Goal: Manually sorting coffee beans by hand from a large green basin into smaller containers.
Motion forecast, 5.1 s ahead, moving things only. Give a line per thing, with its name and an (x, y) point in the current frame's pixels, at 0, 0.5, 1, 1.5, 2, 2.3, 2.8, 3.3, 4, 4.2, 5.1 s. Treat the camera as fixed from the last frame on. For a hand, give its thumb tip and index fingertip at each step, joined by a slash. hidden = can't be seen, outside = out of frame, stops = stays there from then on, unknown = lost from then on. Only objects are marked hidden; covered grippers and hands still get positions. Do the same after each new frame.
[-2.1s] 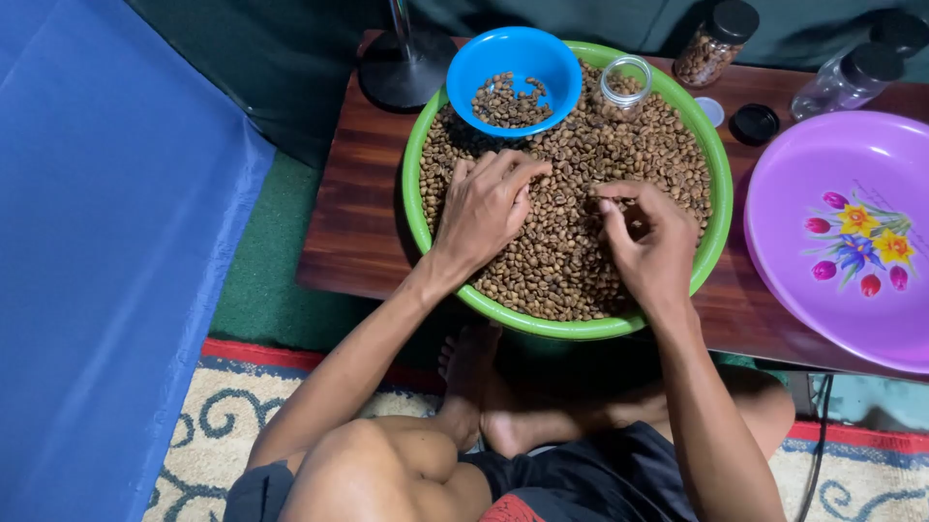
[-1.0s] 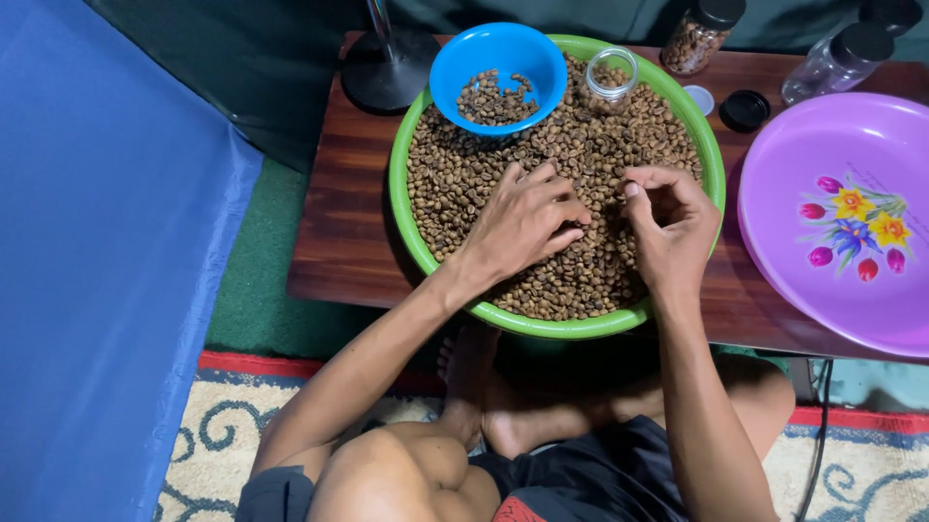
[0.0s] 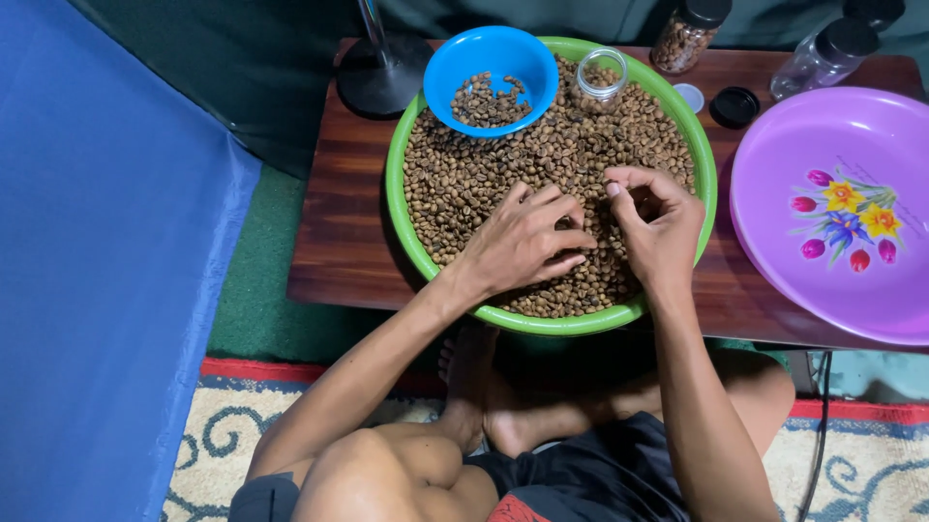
brown coffee bean: (607, 178) (606, 182) (605, 179) (585, 192) (579, 196) (579, 192) (579, 194) (576, 159) (615, 55) hidden hidden
brown coffee bean: hidden hidden hidden (562, 196) (565, 196) (563, 186) (531, 163) (519, 128) (609, 49) hidden hidden
left hand: (580, 256)/(585, 245) (568, 235)/(575, 227) (556, 209)/(568, 198) (556, 202)/(564, 174) (557, 201)/(565, 188) (561, 194)/(564, 181) (525, 161)/(538, 157) (515, 139)/(520, 123) (608, 54)/(609, 46) (602, 62)/(610, 46) (501, 148)/(501, 153)
right hand: (613, 187)/(615, 176) (607, 193)/(610, 174) (608, 190)/(611, 171) (585, 201)/(586, 188) (585, 202)/(581, 194) (585, 202)/(582, 193) (582, 203)/(582, 194) (580, 170)/(581, 155) (617, 66)/(622, 50) (619, 71)/(626, 48) (534, 153)/(528, 142)

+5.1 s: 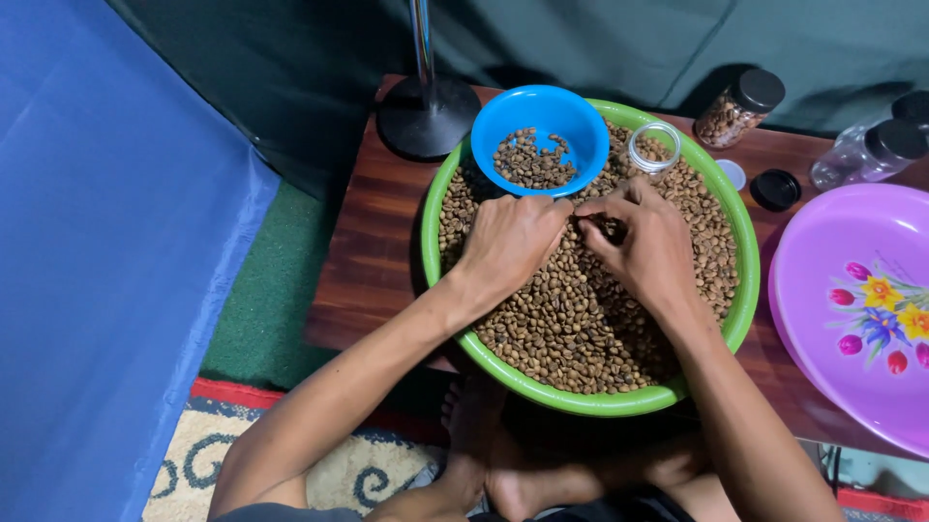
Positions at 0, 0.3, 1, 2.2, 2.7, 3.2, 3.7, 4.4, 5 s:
brown coffee bean: hidden (609, 220) (595, 157) hidden hidden hidden hidden hidden hidden
brown coffee bean: hidden hidden hidden hidden (586, 231) (587, 237) (600, 232) (596, 231) (603, 160)
brown coffee bean: hidden hidden hidden hidden hidden (577, 237) (595, 224) (588, 223) (579, 157)
left hand: (550, 218)/(551, 224) (547, 211)/(557, 222) (539, 148)/(542, 151) (512, 229)/(516, 221) (529, 239)/(534, 231) (564, 246)/(568, 231) (584, 234)/(594, 221) (581, 233)/(593, 214) (567, 158)/(580, 150)
right hand: (585, 229)/(580, 217) (610, 233)/(611, 214) (596, 167)/(593, 152) (588, 234)/(584, 221) (589, 241)/(585, 227) (585, 241)/(592, 226) (594, 239)/(603, 224) (596, 238)/(602, 222) (611, 165)/(606, 155)

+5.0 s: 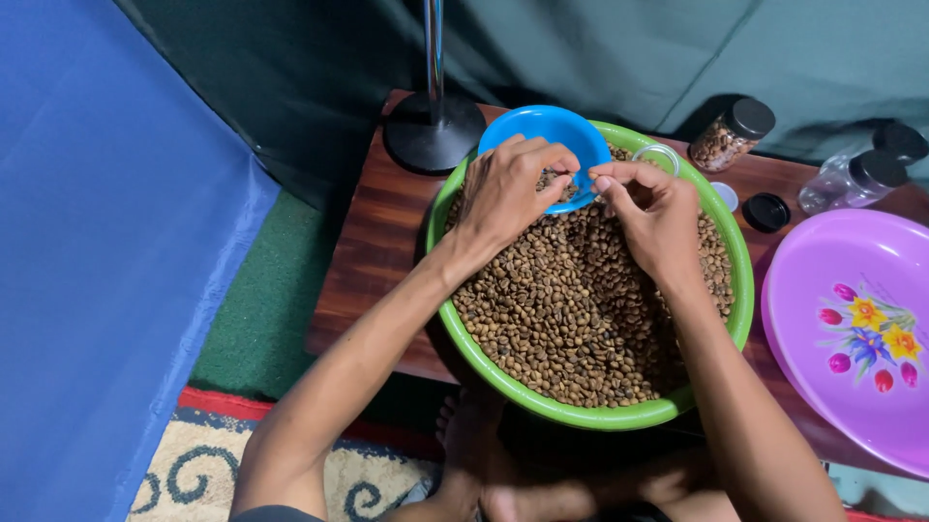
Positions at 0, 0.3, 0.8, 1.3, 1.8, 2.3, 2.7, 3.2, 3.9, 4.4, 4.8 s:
brown coffee bean: (594, 177) (660, 158) hidden hidden hidden hidden hidden hidden hidden hidden hidden
brown coffee bean: hidden hidden hidden hidden (640, 250) (653, 262) (658, 232) (671, 169) hidden hidden hidden
left hand: (560, 175)/(573, 168) (549, 172)/(562, 166) (505, 285)/(502, 253) (534, 270)/(548, 253) (555, 261)/(569, 254) (572, 262)/(575, 256) (612, 213)/(629, 208) (639, 174)/(655, 151) (565, 248)/(594, 238) (561, 247)/(588, 239) (588, 250)/(598, 240)
right hand: (601, 182)/(596, 172) (668, 167)/(670, 153) (665, 337)/(656, 314) (590, 293)/(580, 273) (643, 261)/(640, 244) (655, 269)/(660, 247) (662, 238)/(664, 218) (674, 181)/(680, 158) (600, 272)/(599, 253) (627, 261)/(626, 244) (640, 265)/(643, 252)

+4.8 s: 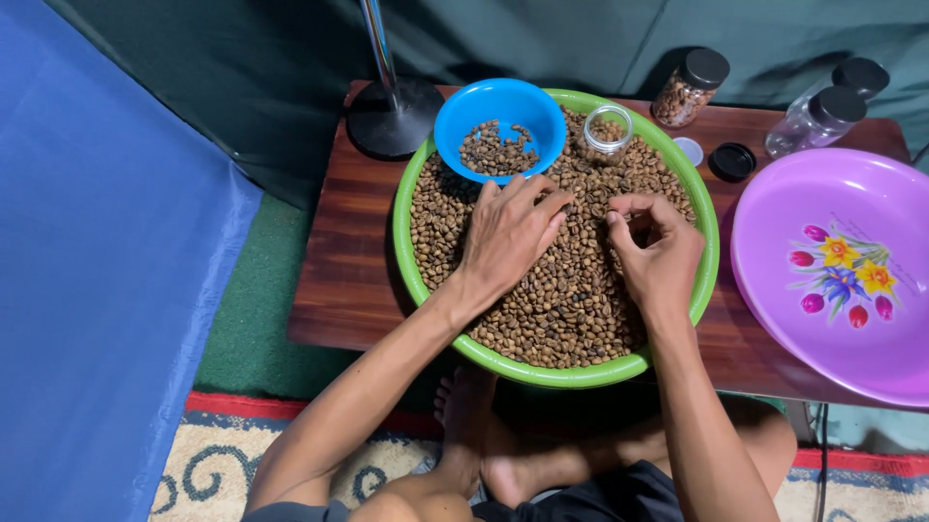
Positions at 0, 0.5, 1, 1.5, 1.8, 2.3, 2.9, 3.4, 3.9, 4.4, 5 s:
brown coffee bean: (610, 210) (605, 212) (548, 142) hidden hidden hidden hidden hidden hidden hidden hidden
left hand: (560, 210)/(569, 199) (569, 207)/(574, 201) (511, 138)/(516, 133) (474, 229)/(478, 225) (496, 245)/(504, 240) (494, 247)/(502, 236) (496, 250)/(498, 237) (490, 246)/(504, 228) (494, 170)/(499, 167) (479, 248)/(482, 252) (504, 267)/(508, 277)
right hand: (613, 220)/(614, 207) (606, 218)/(611, 207) (550, 152)/(549, 137) (572, 232)/(560, 220) (552, 261)/(543, 245) (557, 252)/(552, 239) (526, 282)/(519, 264) (530, 278)/(518, 260) (538, 175)/(538, 168) (610, 256)/(596, 249) (628, 271)/(611, 265)

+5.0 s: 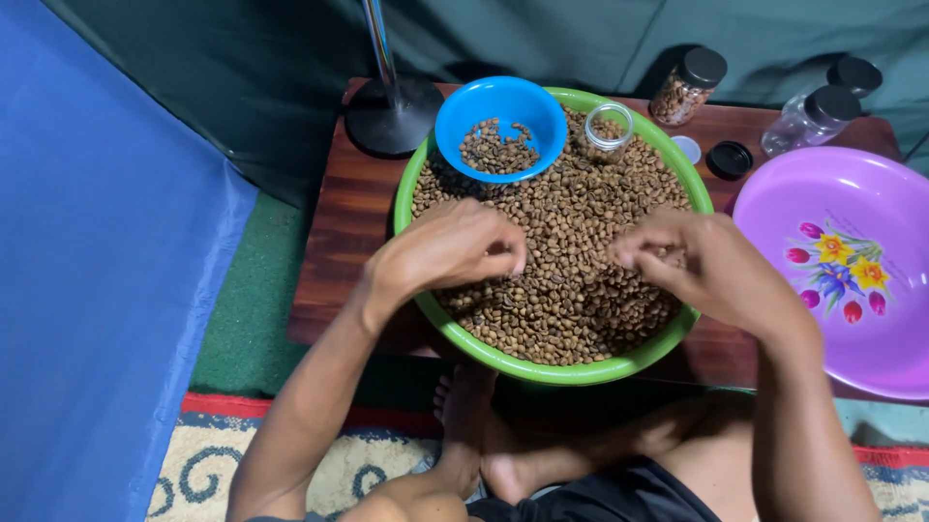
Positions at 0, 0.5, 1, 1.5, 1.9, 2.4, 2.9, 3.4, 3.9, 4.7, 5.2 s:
left hand: (510, 261)/(513, 271) (529, 250)/(530, 249) (501, 249)/(506, 214) (468, 229)/(458, 205) (512, 226)/(525, 201) (542, 244)/(540, 236) (532, 238)/(540, 211) (538, 240)/(548, 228) (544, 237)/(549, 233) (524, 178)/(527, 169) (505, 149)/(515, 136)
right hand: (635, 265)/(617, 258) (598, 257)/(577, 239) (612, 260)/(601, 223) (587, 186)/(574, 165) (613, 211)/(575, 208) (593, 248)/(589, 231) (583, 232)/(584, 207) (585, 235)/(581, 225) (573, 247)/(571, 234) (580, 176)/(580, 166) (553, 147)/(543, 136)

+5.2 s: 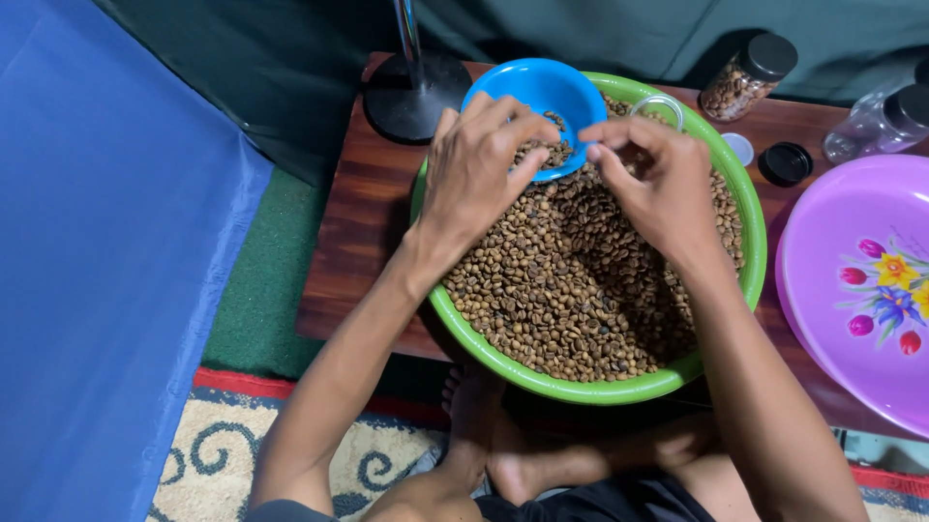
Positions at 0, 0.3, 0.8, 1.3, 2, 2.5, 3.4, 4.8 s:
brown coffee bean: hidden hidden hidden (591, 273) (630, 267) (630, 268) (675, 161) (647, 202)
left hand: (539, 152)/(553, 139) (550, 254)/(558, 247) (568, 298)/(568, 282) (579, 279)/(587, 268) (613, 274)/(620, 225) (627, 285)/(627, 231) (660, 166)/(674, 131) (636, 200)/(661, 181)
right hand: (593, 153)/(583, 140) (632, 263)/(627, 248) (588, 305)/(588, 285) (600, 284)/(597, 267) (633, 275)/(640, 257) (628, 277)/(640, 259) (684, 167)/(685, 164) (646, 205)/(651, 190)

